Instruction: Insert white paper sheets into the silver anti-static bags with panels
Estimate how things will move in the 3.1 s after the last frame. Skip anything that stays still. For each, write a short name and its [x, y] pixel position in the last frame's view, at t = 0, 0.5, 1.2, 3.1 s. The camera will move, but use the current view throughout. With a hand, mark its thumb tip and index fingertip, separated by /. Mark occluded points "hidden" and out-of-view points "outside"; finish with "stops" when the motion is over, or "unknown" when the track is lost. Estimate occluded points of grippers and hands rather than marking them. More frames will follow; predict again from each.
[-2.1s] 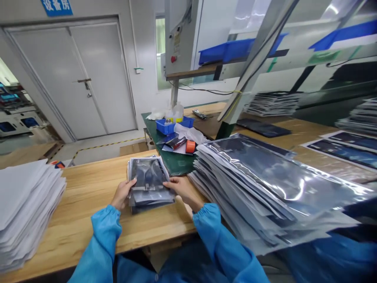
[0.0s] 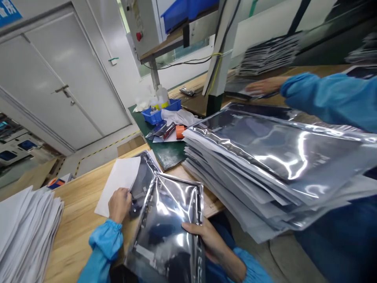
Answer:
white paper sleeve: [118, 183] [115, 186] [131, 186] [61, 214]
left hand: [129, 192]/[131, 192] [127, 193]/[127, 195] [131, 204]/[136, 198] [87, 222]/[84, 211]
right hand: [182, 222]/[179, 211] [178, 222]/[176, 218] [174, 218]/[177, 214] unknown

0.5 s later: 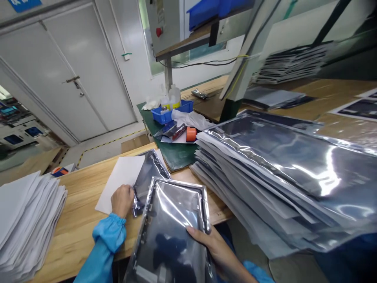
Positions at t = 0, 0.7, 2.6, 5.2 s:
white paper sleeve: [120, 181] [136, 183] [71, 203] [111, 211]
left hand: [131, 189]/[131, 191] [135, 201]/[140, 195] [95, 214]/[93, 202] [102, 239]/[106, 229]
right hand: [187, 225]/[181, 220] [181, 219]/[183, 216] unknown

